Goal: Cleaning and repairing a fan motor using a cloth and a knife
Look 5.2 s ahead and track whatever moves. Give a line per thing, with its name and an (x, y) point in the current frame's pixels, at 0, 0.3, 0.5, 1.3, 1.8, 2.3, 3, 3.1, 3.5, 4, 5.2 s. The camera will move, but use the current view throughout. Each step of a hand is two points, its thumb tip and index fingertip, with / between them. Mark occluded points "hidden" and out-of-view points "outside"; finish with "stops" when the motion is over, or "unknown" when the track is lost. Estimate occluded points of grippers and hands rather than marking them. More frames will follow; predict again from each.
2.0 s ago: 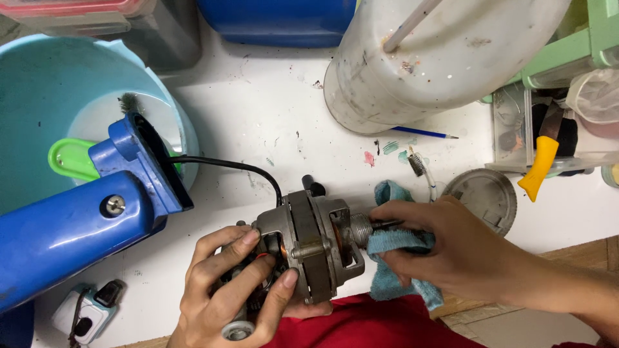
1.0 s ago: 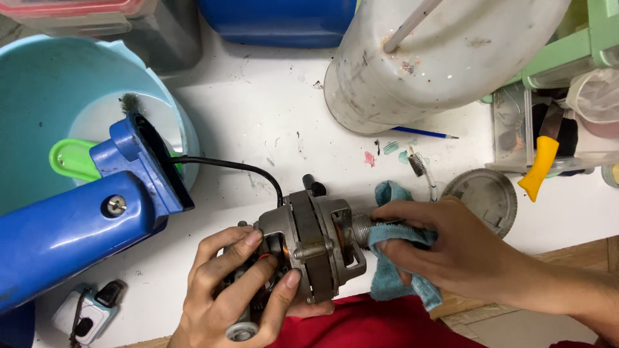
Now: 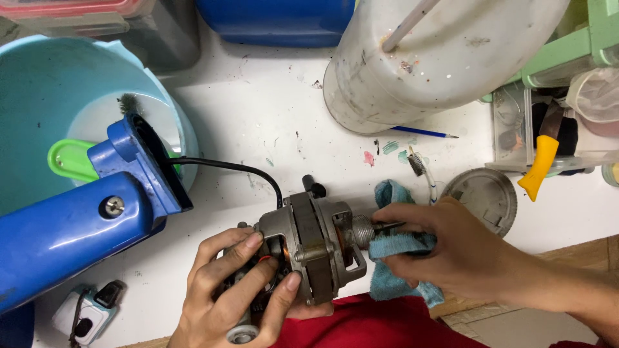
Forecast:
gray metal fan motor: (309, 248) (306, 249) (303, 247) (286, 253) (285, 254) (285, 256) stops
blue cleaning cloth: (397, 247) (395, 249) (394, 249) (390, 254) (388, 250) (391, 255) (387, 257) (386, 256) (381, 255) (381, 253) (393, 259)
left hand: (320, 291)/(291, 278) (294, 275)/(272, 265) (317, 289)/(283, 271) (306, 323)/(248, 250) (304, 318)/(250, 250) (303, 317)/(252, 252) (301, 324)/(252, 253) (301, 324)/(252, 252) (300, 323)/(252, 254) (300, 323)/(249, 254) (305, 319)/(255, 256)
right hand: (383, 261)/(367, 224) (381, 268)/(369, 223) (381, 265)/(367, 214) (380, 276)/(362, 215) (374, 255)/(358, 228) (373, 273)/(361, 228) (371, 282)/(370, 223) (369, 280)/(373, 220) (360, 276)/(373, 222) (359, 272)/(374, 222) (378, 280)/(365, 229)

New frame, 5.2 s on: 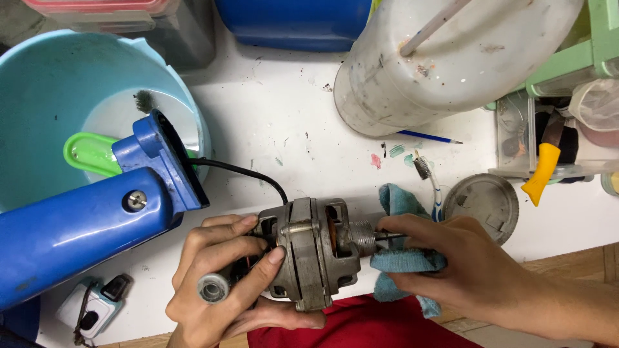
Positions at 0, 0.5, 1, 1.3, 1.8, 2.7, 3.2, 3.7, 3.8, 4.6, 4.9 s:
left hand: (323, 311)/(277, 248) (323, 309)/(277, 250) (319, 316)/(275, 252) (320, 316)/(277, 252) (322, 308)/(274, 247) (322, 307)/(275, 249) (325, 313)/(279, 254) (324, 310)/(280, 256) (332, 321)/(281, 261) (335, 325)/(282, 262) (335, 327)/(281, 261)
right hand: (389, 278)/(376, 228) (387, 263)/(377, 236) (388, 277)/(378, 233) (386, 279)/(376, 229) (388, 263)/(381, 224) (398, 275)/(377, 221) (391, 273)/(378, 232) (394, 265)/(379, 237) (394, 266)/(379, 239) (398, 271)/(383, 237) (398, 277)/(384, 234)

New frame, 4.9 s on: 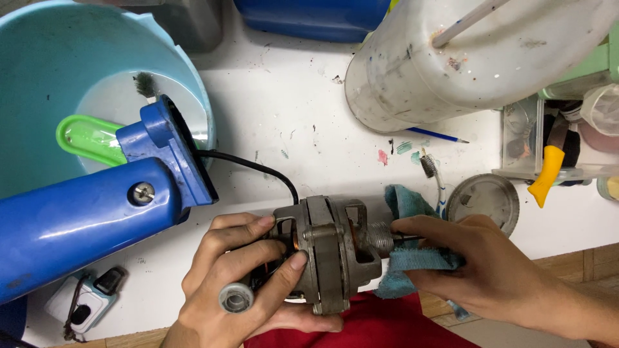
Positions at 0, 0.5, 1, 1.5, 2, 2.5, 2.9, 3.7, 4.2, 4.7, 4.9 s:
gray metal fan motor: (323, 254) (323, 253) (323, 253) (320, 250) (321, 249) (321, 247) (320, 247) (319, 252) (331, 262) stops
blue cleaning cloth: (415, 257) (414, 257) (413, 257) (407, 256) (404, 253) (401, 252) (400, 251) (413, 256) (423, 279) (420, 268) (418, 267)
left hand: (347, 326)/(297, 258) (349, 325)/(299, 257) (341, 312)/(299, 249) (333, 309)/(293, 244) (337, 312)/(293, 243) (336, 311)/(290, 242) (336, 310)/(290, 238) (338, 314)/(290, 246) (347, 328)/(311, 274) stops
right hand: (406, 275)/(392, 232) (406, 275)/(391, 229) (405, 277)/(391, 226) (398, 279)/(395, 219) (388, 268)/(396, 216) (382, 266)/(396, 214) (382, 258)/(398, 213) (402, 272)/(380, 219) (406, 257)/(392, 258) (406, 274)/(392, 261) (405, 283)/(394, 254)

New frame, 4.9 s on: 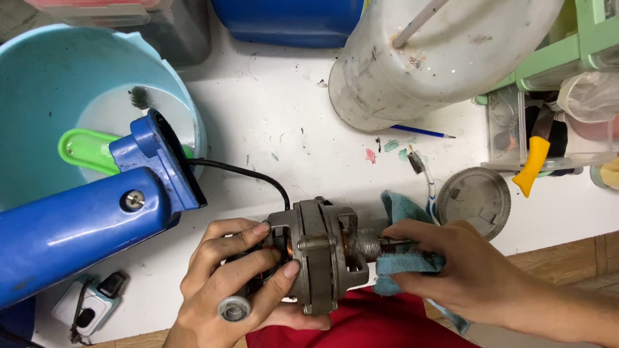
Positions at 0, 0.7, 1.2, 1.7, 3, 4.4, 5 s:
gray metal fan motor: (313, 257) (321, 261) (332, 265) (332, 250) (307, 242) (313, 239) (302, 236)
blue cleaning cloth: (406, 261) (410, 267) (418, 265) (425, 258) (412, 257) (393, 249) (418, 200)
left hand: (331, 319)/(292, 267) (334, 319)/(305, 280) (323, 304)/(314, 292) (332, 288)/(309, 269) (320, 290)/(278, 244) (330, 294)/(293, 250) (319, 296)/(272, 247)
right hand: (394, 278)/(384, 250) (395, 282)/(381, 275) (397, 268)/(394, 286) (394, 226)/(435, 267) (402, 268)/(375, 202) (371, 269)/(372, 216) (361, 253)/(368, 216)

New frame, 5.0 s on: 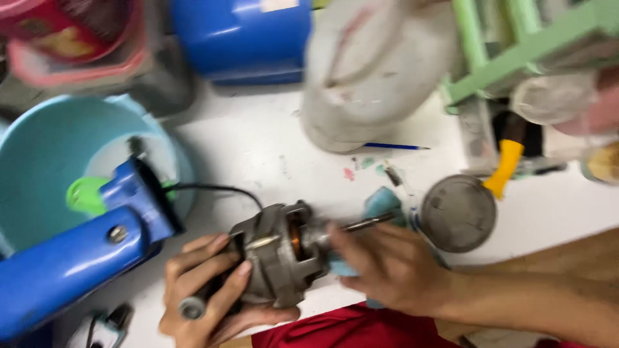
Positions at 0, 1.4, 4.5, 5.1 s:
blue cleaning cloth: (377, 213) (372, 272) stops
yellow-handled knife: (511, 151) (561, 193) (413, 317) (430, 300)
left hand: (295, 311)/(242, 267) (299, 310)/(248, 268) (310, 315)/(267, 282) (309, 316)/(265, 286)
right hand: (336, 267)/(333, 231) (587, 202)/(596, 264) (542, 341)/(523, 329) (459, 320)/(448, 303)

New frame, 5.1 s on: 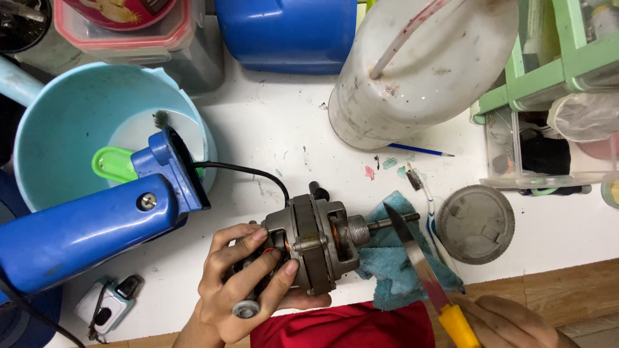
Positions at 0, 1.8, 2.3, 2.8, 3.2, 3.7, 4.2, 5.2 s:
gray metal fan motor: (307, 245) (306, 242) (277, 236) (262, 248) (282, 278) (294, 284) (295, 276) (296, 285)
yellow-handled knife: (440, 302) hidden (535, 178) stops
left hand: (328, 300)/(292, 264) (325, 300)/(287, 261) (297, 277)/(210, 217) (286, 294)/(209, 232) (304, 335)/(252, 288) (321, 327)/(281, 320) (288, 323)/(278, 313) (288, 342)/(265, 317)

